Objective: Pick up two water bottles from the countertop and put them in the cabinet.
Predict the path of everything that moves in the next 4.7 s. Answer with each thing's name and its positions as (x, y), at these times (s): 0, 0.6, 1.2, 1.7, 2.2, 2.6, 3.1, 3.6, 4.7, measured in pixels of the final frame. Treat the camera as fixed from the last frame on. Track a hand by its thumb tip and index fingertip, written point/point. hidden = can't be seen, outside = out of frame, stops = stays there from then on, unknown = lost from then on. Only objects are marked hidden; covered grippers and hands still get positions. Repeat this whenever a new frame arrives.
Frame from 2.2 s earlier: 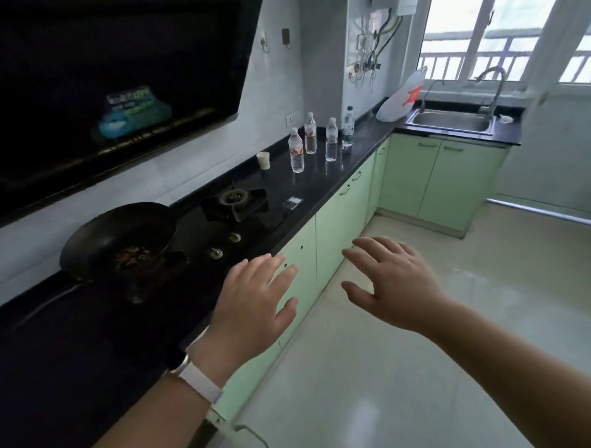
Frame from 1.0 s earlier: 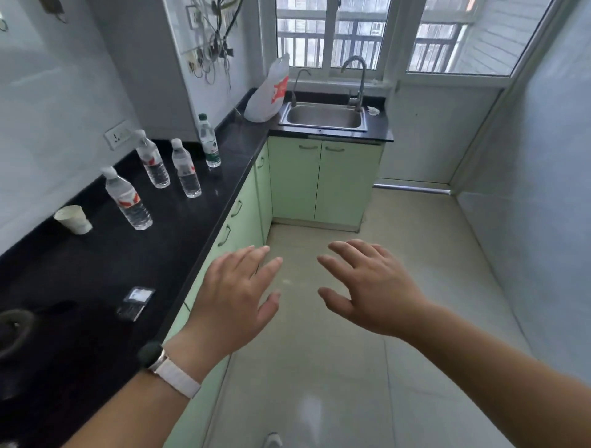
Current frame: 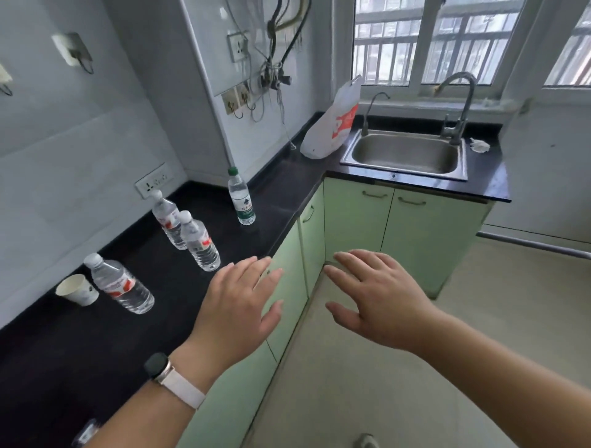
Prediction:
green-capped water bottle: (241, 198) (241, 198) (241, 198) (241, 198) (240, 197) (234, 202) (228, 225) (270, 360) hidden
white-capped red-label water bottle: (199, 242) (199, 242) (199, 242) (197, 243) (198, 248) (203, 247) (218, 283) outside hidden
left hand: (276, 300)/(271, 275) (271, 246)/(264, 228) (208, 215)/(189, 201) (207, 232)/(178, 230) (210, 232)/(185, 234) (214, 227)/(188, 235) (229, 257)/(198, 271) (317, 428)/outside unknown
right hand: (332, 303)/(334, 271) (311, 234)/(305, 217) (258, 195)/(256, 184) (247, 195)/(246, 184) (245, 200)/(235, 188) (242, 204)/(231, 195) (242, 228)/(221, 214) (304, 365)/(271, 357) unknown

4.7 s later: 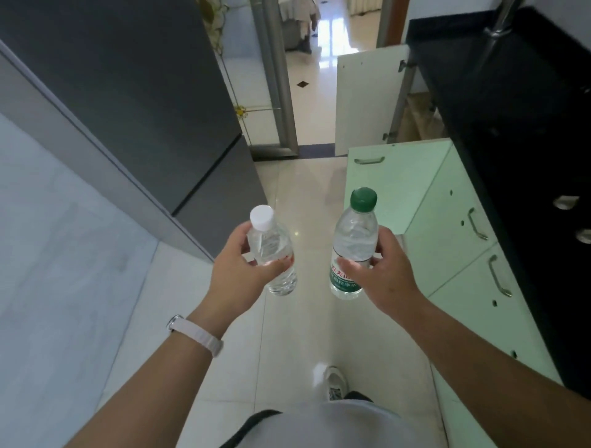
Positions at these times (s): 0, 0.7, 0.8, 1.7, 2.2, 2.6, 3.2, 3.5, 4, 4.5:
green-capped water bottle: (354, 245) (328, 150) (322, 138) (339, 64) (380, 42) (398, 43) (392, 50) (397, 70) (406, 106) (416, 106)
white-capped red-label water bottle: (272, 251) (269, 164) (263, 149) (287, 69) (337, 46) (367, 40) (377, 47) (383, 60) (393, 95) (404, 93)
left hand: (292, 261)/(268, 226) (279, 169)/(269, 147) (273, 153)/(264, 134) (292, 69)/(290, 61) (341, 48)/(340, 39) (368, 43)/(373, 38) (377, 51)/(385, 46) (384, 65)/(390, 59) (392, 103)/(399, 93) (405, 97)/(408, 86)
right hand: (339, 261)/(353, 234) (314, 160)/(329, 143) (307, 146)/(324, 131) (327, 66)/(341, 59) (367, 44)/(383, 36) (386, 45)/(401, 38) (384, 46)/(396, 50) (389, 66)/(400, 71) (396, 104)/(408, 104) (405, 107)/(419, 104)

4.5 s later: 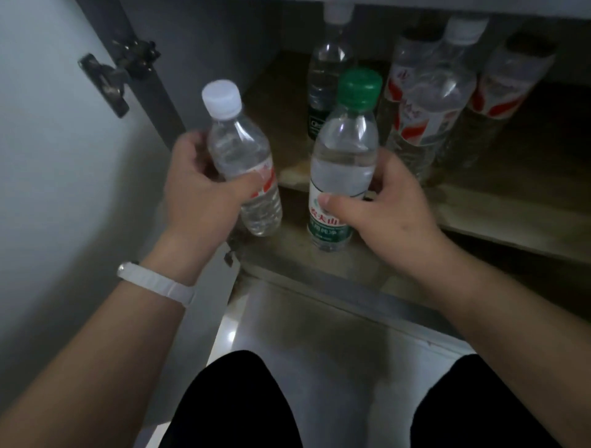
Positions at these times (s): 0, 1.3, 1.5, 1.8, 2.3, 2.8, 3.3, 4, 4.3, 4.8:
green-capped water bottle: (343, 164) (256, 83) (244, 83) (252, 89) (252, 89) hidden hidden hidden hidden hidden
white-capped red-label water bottle: (245, 162) (203, 84) (198, 82) (205, 87) (205, 87) hidden hidden hidden hidden hidden
left hand: (267, 169)/(223, 130) (218, 93)/(191, 61) (224, 126)/(204, 88) (238, 180)/(232, 150) (263, 231)/(260, 190) unknown
right hand: (319, 197)/(341, 151) (230, 92)/(266, 65) (242, 111)/(245, 78) (261, 164)/(274, 138) (354, 234)/(368, 205) unknown

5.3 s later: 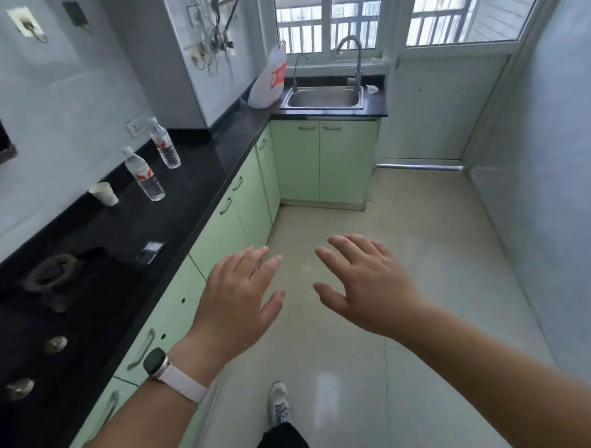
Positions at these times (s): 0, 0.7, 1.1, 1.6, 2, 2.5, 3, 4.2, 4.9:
white-capped red-label water bottle: (144, 176) (144, 176) (144, 176) (144, 176) (144, 176) (144, 176) hidden (140, 175) (150, 151)
white-capped red-label water bottle: (164, 143) (164, 143) (164, 143) (164, 143) (164, 143) (164, 143) (164, 143) (163, 143) (162, 129)
left hand: (277, 290)/(272, 262) (264, 174)/(265, 162) (273, 160)/(271, 143) (268, 125)/(261, 122) (231, 126)/(223, 125) (184, 120)/(176, 121) (149, 134)/(135, 131) (148, 169)/(126, 171) (159, 144)/(138, 145)
right hand: (320, 288)/(328, 256) (288, 176)/(297, 159) (297, 147)/(302, 141) (289, 116)/(286, 112) (249, 114)/(245, 113) (200, 108)/(196, 107) (172, 111)/(164, 112) (164, 140)/(154, 136) (163, 124)/(154, 123)

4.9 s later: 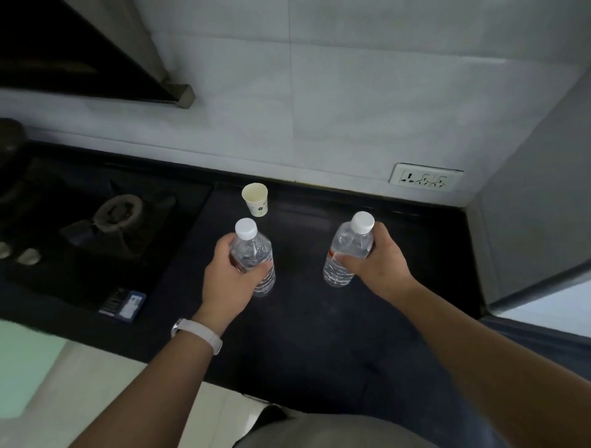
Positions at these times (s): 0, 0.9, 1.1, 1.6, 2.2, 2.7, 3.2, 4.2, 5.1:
white-capped red-label water bottle: (253, 258) outside outside outside outside outside outside outside outside
white-capped red-label water bottle: (348, 249) (185, 424) outside outside outside outside outside outside outside
left hand: (272, 267)/(245, 237) outside outside outside outside outside outside outside outside
right hand: (336, 257)/(356, 230) outside/(167, 400) outside outside outside outside outside outside outside

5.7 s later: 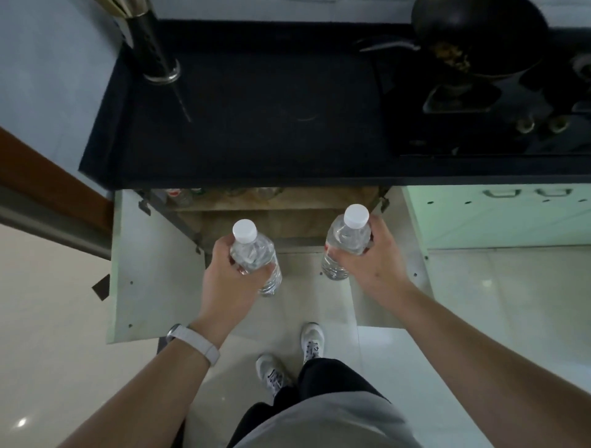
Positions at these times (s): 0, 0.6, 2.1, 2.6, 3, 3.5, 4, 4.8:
white-capped red-label water bottle: (256, 258) (277, 221) (304, 203) (310, 183) (311, 175) (319, 168) (338, 160) (335, 169)
white-capped red-label water bottle: (346, 243) (355, 211) (334, 208) (339, 185) (342, 181) (347, 174) (361, 167) (355, 173)
left hand: (273, 265)/(242, 238) (287, 237)/(266, 210) (312, 205)/(305, 190) (321, 181)/(313, 169) (317, 191)/(308, 174) (323, 191)/(312, 174) (341, 182)/(328, 166) (311, 197)/(307, 184)
right hand: (329, 250)/(353, 221) (338, 220)/(361, 200) (329, 202)/(344, 199) (331, 178)/(349, 170) (329, 192)/(348, 180) (332, 188)/(349, 181) (345, 180)/(363, 172) (339, 191)/(350, 185)

